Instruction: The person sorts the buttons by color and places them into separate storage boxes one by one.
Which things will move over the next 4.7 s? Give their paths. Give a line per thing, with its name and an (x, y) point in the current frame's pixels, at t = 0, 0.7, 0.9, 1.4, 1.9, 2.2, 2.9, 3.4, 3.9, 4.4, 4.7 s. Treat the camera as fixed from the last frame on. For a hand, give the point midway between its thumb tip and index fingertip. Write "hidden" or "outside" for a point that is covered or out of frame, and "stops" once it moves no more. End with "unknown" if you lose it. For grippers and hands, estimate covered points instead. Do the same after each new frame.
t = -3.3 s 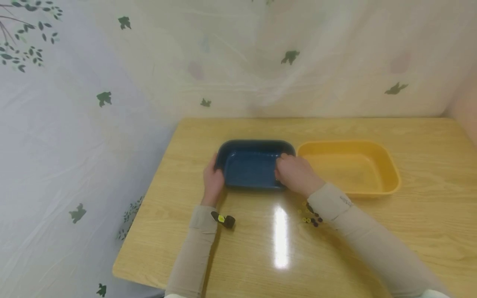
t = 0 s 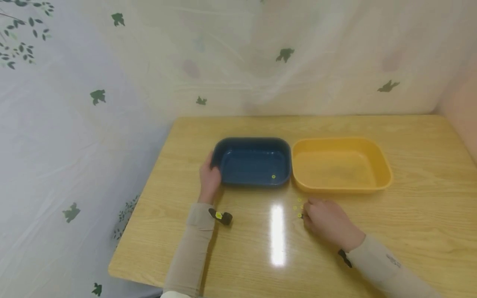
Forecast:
right hand: (308, 218) (309, 217) (309, 217) (309, 218) (309, 218) (308, 217) (309, 219) (305, 211) (291, 190) (270, 178) (266, 170)

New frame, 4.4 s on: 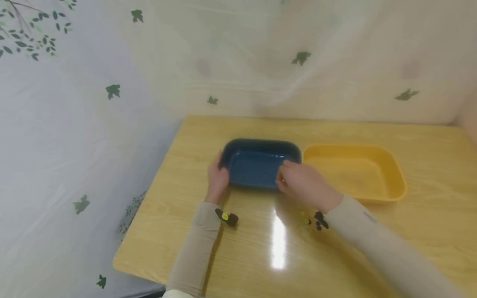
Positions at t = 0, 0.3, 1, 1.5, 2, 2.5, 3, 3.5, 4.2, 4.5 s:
right hand: (281, 181) (277, 173) (267, 165) (273, 170) (273, 170) (274, 167) (287, 172) (307, 186) (305, 211) (306, 213)

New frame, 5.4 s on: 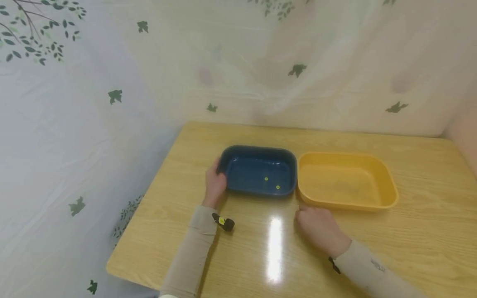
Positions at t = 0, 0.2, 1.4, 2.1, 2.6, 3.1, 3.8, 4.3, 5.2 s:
right hand: (305, 221) (305, 221) (305, 222) (305, 222) (306, 220) (306, 220) (299, 226) (284, 208) (278, 190)

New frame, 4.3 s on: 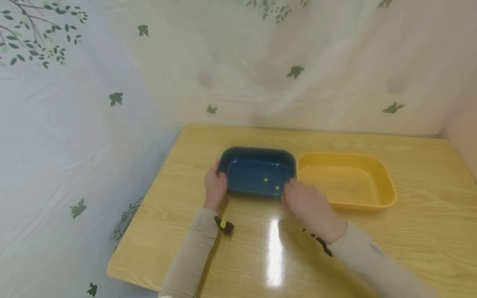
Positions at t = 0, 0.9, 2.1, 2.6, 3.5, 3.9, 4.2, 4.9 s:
left hand: (221, 166) (222, 167) (227, 158) (227, 158) (225, 162) stops
right hand: (288, 199) (281, 183) (282, 164) (282, 161) (280, 168) (280, 172) (281, 172) (304, 180)

